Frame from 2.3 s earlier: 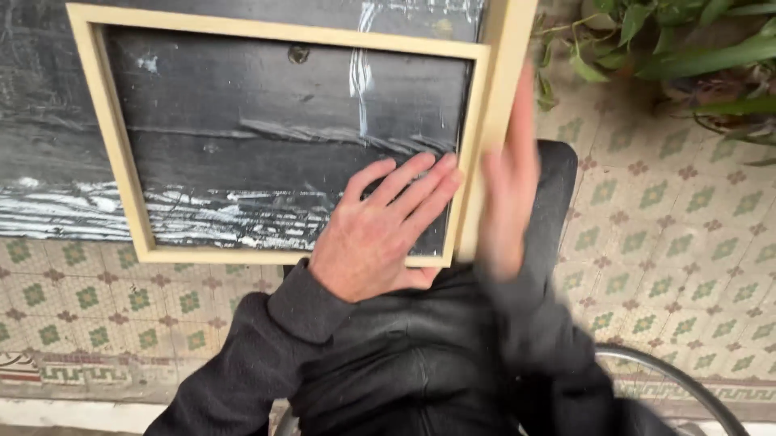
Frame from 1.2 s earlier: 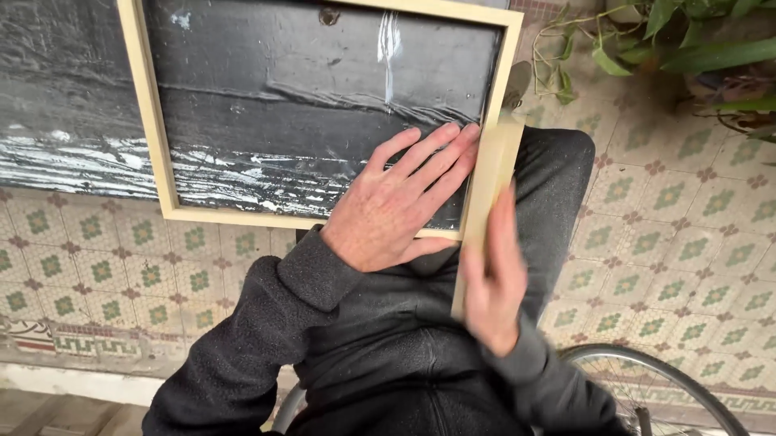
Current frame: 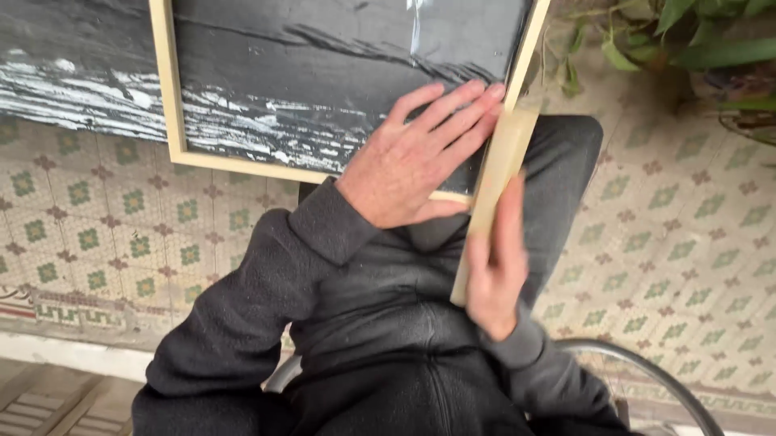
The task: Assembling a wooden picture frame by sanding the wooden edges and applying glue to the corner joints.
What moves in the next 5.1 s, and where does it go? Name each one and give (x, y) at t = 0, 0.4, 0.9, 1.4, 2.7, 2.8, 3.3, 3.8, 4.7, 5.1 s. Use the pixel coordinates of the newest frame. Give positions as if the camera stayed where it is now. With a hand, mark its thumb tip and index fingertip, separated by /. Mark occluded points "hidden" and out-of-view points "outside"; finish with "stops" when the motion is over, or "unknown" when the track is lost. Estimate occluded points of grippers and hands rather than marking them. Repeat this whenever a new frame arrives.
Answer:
light wooden picture frame: (349, 73) (345, 74) (346, 78) (360, 68) (508, 47) (508, 47) (396, 62) (353, 116) outside outside
wooden sanding block: (495, 203) (527, 98) (515, 140) (603, 60) (555, 187) (562, 184) (583, 178) (631, 134) outside outside
left hand: (466, 212)/(494, 108) (461, 213)/(493, 107) (461, 213)/(492, 109) (462, 220)/(492, 110) (551, 24)/outside (536, 83)/outside (449, 243)/(482, 224) (479, 201)/(466, 179) outside outside
right hand: (482, 212)/(520, 161) (502, 157)/(534, 103) (490, 178)/(522, 128) (635, 32)/outside (553, 193)/(570, 162) (557, 191)/(575, 160) (578, 189)/(598, 153) (626, 128)/(670, 63) outside outside

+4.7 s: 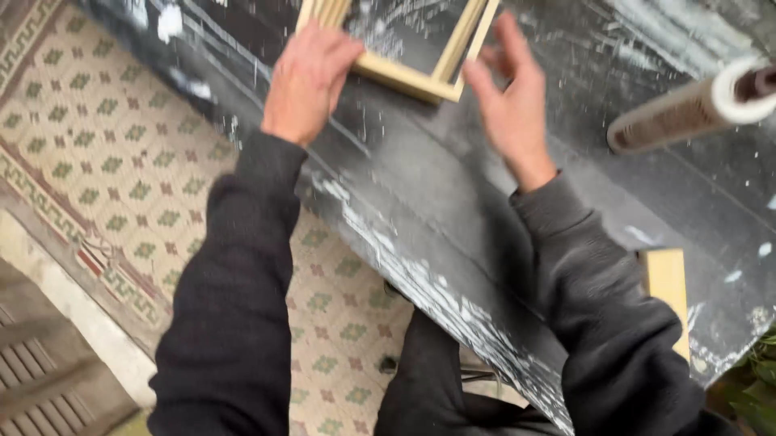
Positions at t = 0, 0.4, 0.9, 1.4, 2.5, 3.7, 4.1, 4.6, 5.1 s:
light wooden picture frame: (406, 15) outside outside outside outside hidden hidden hidden hidden
light wooden picture frame: hidden outside outside outside (551, 290) (533, 368) (533, 382) (529, 379) (535, 389)
wooden sanding block: (667, 303) (667, 303) (667, 303) (663, 326) (758, 291) hidden hidden hidden hidden
white glue bottle with brown nozzle: (691, 109) (691, 109) (691, 109) (691, 109) (642, 181) outside (671, 433) (652, 432) (630, 423)
left hand: (343, 64)/(355, 47) (331, 53)/(339, 11) outside (269, 113)/(268, 88) (508, 366)/(524, 334) (581, 409)/(571, 381) (579, 404)/(567, 376) (577, 399)/(567, 376) (554, 379)/(562, 375)
right hand: (471, 66)/(500, 13) (439, 69)/(472, 26) (495, 153)/(504, 125) (636, 355)/(696, 331) (713, 190)/(674, 183) outside/(714, 416) outside/(704, 410) outside/(675, 412) outside/(652, 403)

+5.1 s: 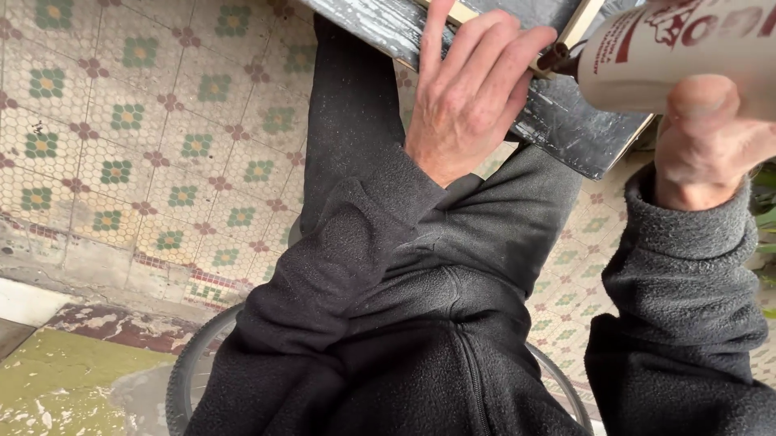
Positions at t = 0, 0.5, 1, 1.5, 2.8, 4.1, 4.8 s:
light wooden picture frame: (515, 10) (515, 15) (513, 15) outside outside (449, 17) outside
white glue bottle with brown nozzle: (679, 55) (677, 53) (676, 54) (751, 176) (758, 125) (676, 47) (761, 129)
left hand: (523, 62)/(546, 27) (527, 61)/(549, 29) (528, 59)/(550, 26) (531, 91)/(559, 37) (438, 53)/outside (530, 65)/(554, 0) (529, 79)/(577, 19)
right hand: (683, 76)/outside (678, 92)/(717, 10) (677, 103)/(712, 20) outside outside (774, 89)/outside outside/(775, 75)

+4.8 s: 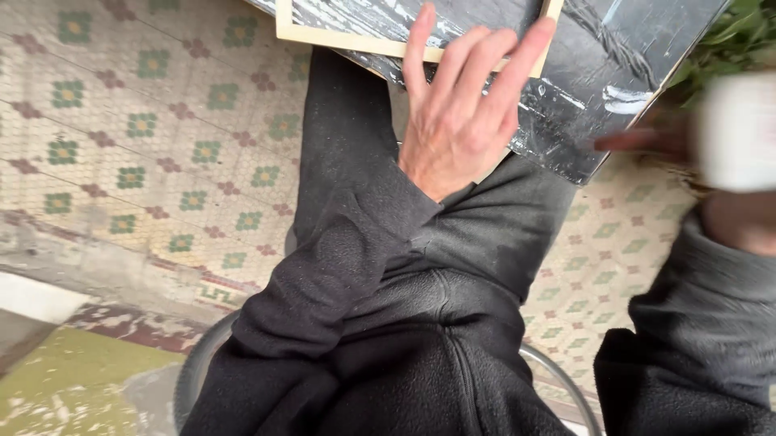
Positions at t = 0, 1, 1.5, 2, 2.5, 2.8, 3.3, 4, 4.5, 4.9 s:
light wooden picture frame: (418, 12) outside outside outside (460, 8) (485, 27) (477, 28) outside outside outside
white glue bottle with brown nozzle: (740, 133) (749, 213) (759, 204) (709, 81) (680, 82) (657, 75) (681, 98) (724, 184) (762, 213) (758, 166)
left hand: (498, 90)/(535, 31) (560, 23)/outside outside (564, 95)/outside (545, 94)/(537, 5) (502, 80)/(535, 21) (500, 81)/(546, 28) (548, 185)/(549, 109) (537, 47)/outside (364, 32)/outside
right hand: (749, 155)/(737, 81) outside/(774, 178) outside outside/(737, 28) (753, 119)/(709, 22) (718, 126)/(687, 37) (742, 155)/(703, 65) outside/(738, 155) outside outside

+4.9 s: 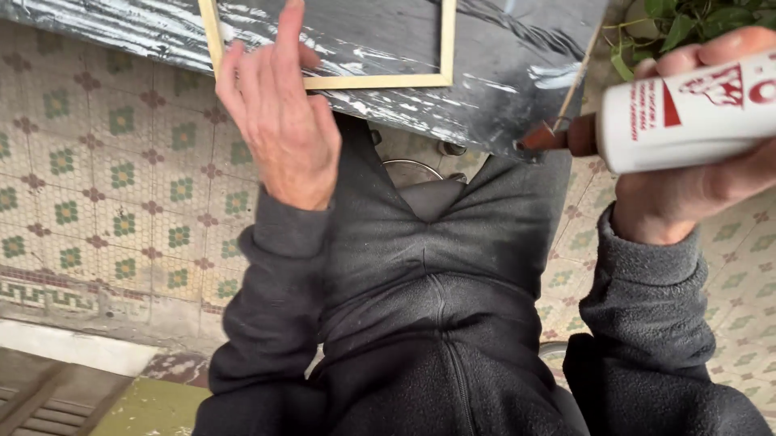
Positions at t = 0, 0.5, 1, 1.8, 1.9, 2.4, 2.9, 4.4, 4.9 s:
light wooden picture frame: (327, 18) (311, 37) (312, 50) (321, 38) (322, 31) (329, 23) (335, 8) outside (172, 278)
white glue bottle with brown nozzle: (691, 117) (581, 27) (552, 44) (636, 74) (667, 84) (686, 150) (688, 166) outside hidden
left hand: (300, 77)/(287, 1) (467, 83)/(377, 12) (443, 93)/(388, 21) (434, 95)/(417, 43) (454, 114)/(424, 56) (483, 167)/(428, 75) (470, 151)/(477, 65) (212, 190)/outside unknown
right hand: outside/(707, 77) (677, 41)/outside (605, 68)/outside (709, 88)/(635, 26) (743, 104)/(663, 41) (768, 182)/(691, 117) (770, 206)/(722, 129) outside outside

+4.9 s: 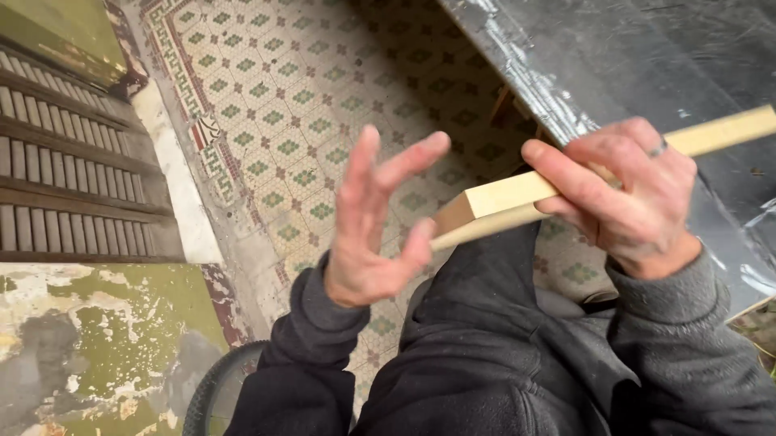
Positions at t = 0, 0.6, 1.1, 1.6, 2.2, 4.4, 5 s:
light wooden picture frame: (594, 176) (585, 245) (584, 252) (592, 257) (593, 272) (610, 132) (674, 136)
left hand: (427, 229)/(368, 136) (468, 339)/(403, 231) (426, 358)/(389, 248) (445, 362)/(501, 246) (379, 216)/(431, 160) (362, 242)/(411, 233) (504, 229)/(574, 227)
right hand: (525, 198)/(528, 153) (534, 239)/(539, 194) (540, 252)/(539, 208) (548, 257)/(554, 210) (590, 278)/(590, 229) (674, 173)/(693, 142) (643, 203)/(631, 166)

